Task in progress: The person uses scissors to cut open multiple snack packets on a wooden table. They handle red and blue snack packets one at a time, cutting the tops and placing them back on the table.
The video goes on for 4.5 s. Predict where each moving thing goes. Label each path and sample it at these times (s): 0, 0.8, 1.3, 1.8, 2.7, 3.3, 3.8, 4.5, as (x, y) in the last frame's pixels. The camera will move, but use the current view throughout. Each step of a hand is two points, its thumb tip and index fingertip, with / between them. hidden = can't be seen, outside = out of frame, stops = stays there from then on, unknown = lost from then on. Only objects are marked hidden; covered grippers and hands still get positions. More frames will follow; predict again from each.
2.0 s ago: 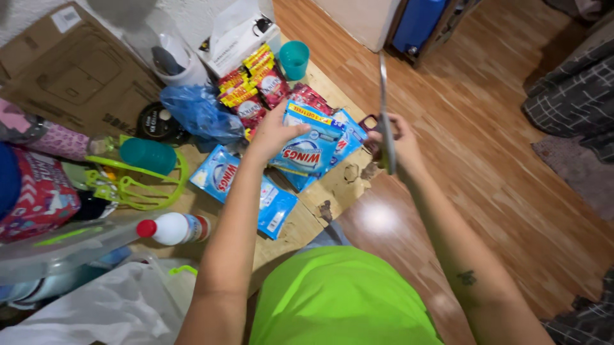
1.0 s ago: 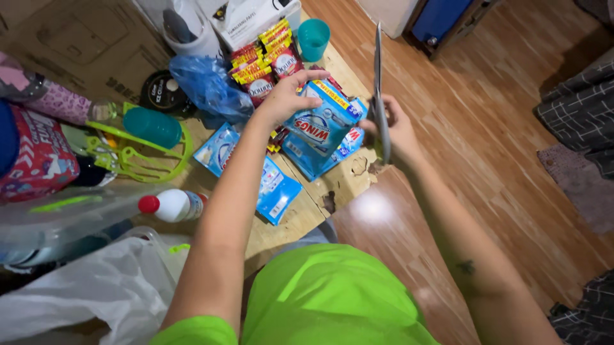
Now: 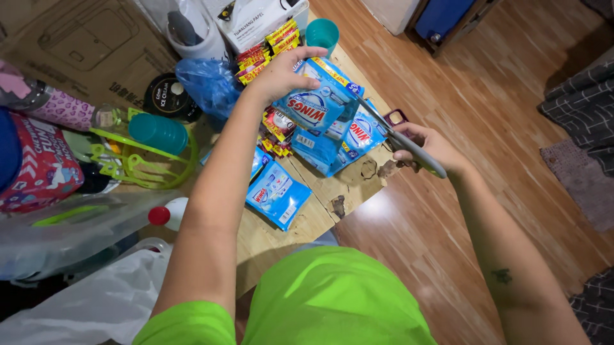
gray-handled scissors: (396, 137) (398, 137) (396, 140) (391, 140) (383, 146) (380, 149) (377, 149) (378, 141)
blue Wings packet: (318, 98) (318, 101) (322, 109) (326, 115) (336, 134) (337, 139) (336, 140) (281, 107)
strip of blue Wings packets: (345, 142) (347, 143) (348, 144) (352, 145) (363, 128) (365, 127) (364, 124) (350, 129)
left hand: (321, 88)/(330, 53) (322, 92)/(330, 56) (327, 104)/(333, 64) (330, 109)/(336, 73) (335, 125)/(346, 96) (336, 133)/(348, 104) (334, 138)/(347, 107) (274, 84)/(264, 54)
right hand: (393, 157)/(390, 136) (395, 157)/(392, 139) (391, 159)/(389, 142) (388, 159)/(385, 144) (386, 166)/(381, 151) (379, 167)/(377, 157) (376, 167)/(376, 159) (375, 156)/(376, 145)

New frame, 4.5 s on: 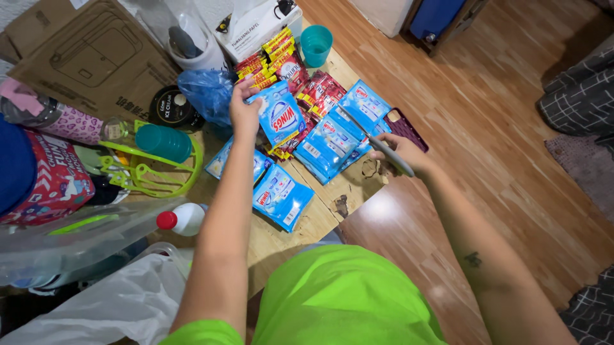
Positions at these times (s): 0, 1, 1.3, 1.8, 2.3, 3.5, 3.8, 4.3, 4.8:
gray-handled scissors: (373, 141) (381, 142) (383, 139) (393, 135) (411, 130) (354, 129) (367, 124) (383, 109) (396, 142)
blue Wings packet: (278, 114) (275, 91) stops
blue Wings packet: hidden hidden hidden hidden hidden (317, 170) (315, 168) (320, 141) (300, 120)
strip of blue Wings packets: (343, 130) (343, 130) (343, 130) (356, 124) (360, 132) (362, 122) (353, 126) (355, 114) (351, 113)
left hand: (268, 91)/(257, 62) (263, 81)/(269, 70) (330, 105)/(337, 98) (349, 97)/(347, 77) (356, 115)/(353, 109) (310, 140)/(309, 135) (317, 150)/(309, 126) (323, 127)/(326, 97) (307, 110)/(312, 74)
right hand: (371, 155)/(372, 145) (375, 152)/(377, 146) (374, 148)/(378, 144) (383, 142)/(387, 139) (398, 134)/(404, 132) (333, 151)/(346, 128) (343, 148)/(356, 129) (359, 133)/(368, 114) (401, 166)/(392, 147)

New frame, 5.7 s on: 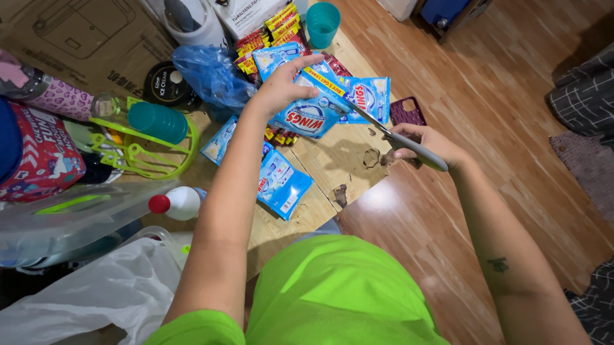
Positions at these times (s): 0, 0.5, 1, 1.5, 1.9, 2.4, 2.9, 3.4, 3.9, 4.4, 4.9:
gray-handled scissors: (392, 136) (389, 138) (385, 138) (380, 139) (377, 142) (369, 145) (380, 139) (415, 111) (428, 121) (403, 135) (378, 134)
blue Wings packet: (312, 106) (317, 111) (322, 116) (328, 126) (328, 118) (336, 140) (302, 123) (284, 88) (269, 88) stops
strip of blue Wings packets: (363, 100) (364, 98) (364, 96) (364, 97) (364, 98) (365, 98) (356, 105) (356, 105) (356, 106) (359, 95) (348, 99)
maroon phone case: (408, 114) (408, 114) (408, 114) (408, 114) (408, 114) (408, 114) (408, 114) (414, 106) (416, 123) (403, 146) (419, 172)
left hand: (317, 96)/(323, 59) (321, 103)/(328, 62) (328, 110)/(335, 71) (333, 118)/(341, 78) (329, 113)/(339, 85) (338, 132)/(348, 100) (312, 102)/(311, 67) (283, 66)/(285, 49) (324, 102)/(325, 88) (327, 73)/(328, 69) (310, 72)/(312, 76)
right hand: (393, 157)/(388, 140) (390, 157)/(387, 142) (386, 157)/(382, 142) (381, 158)/(376, 144) (378, 161)/(376, 148) (368, 162)/(367, 152) (376, 155)/(376, 146) (403, 120)/(423, 111) (431, 128)/(441, 121) (396, 143)/(415, 129) (365, 127)/(375, 121)

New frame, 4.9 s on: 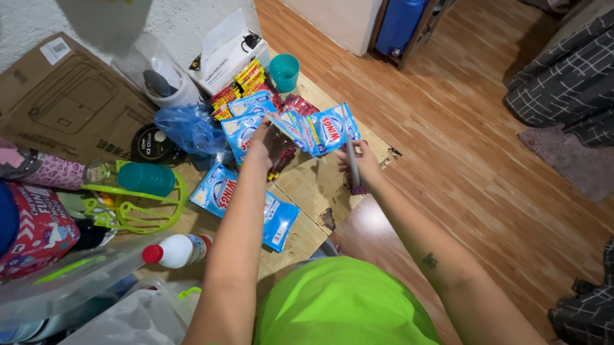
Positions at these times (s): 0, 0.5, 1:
gray-handled scissors: (351, 156) (343, 131) (351, 106)
strip of blue Wings packets: (313, 130) (288, 155) (297, 150)
left hand: (277, 114)/(279, 116) (265, 129)/(270, 125) (295, 140)/(294, 113)
right hand: (337, 152)/(346, 145) (318, 148)/(328, 132) (328, 138)/(340, 110)

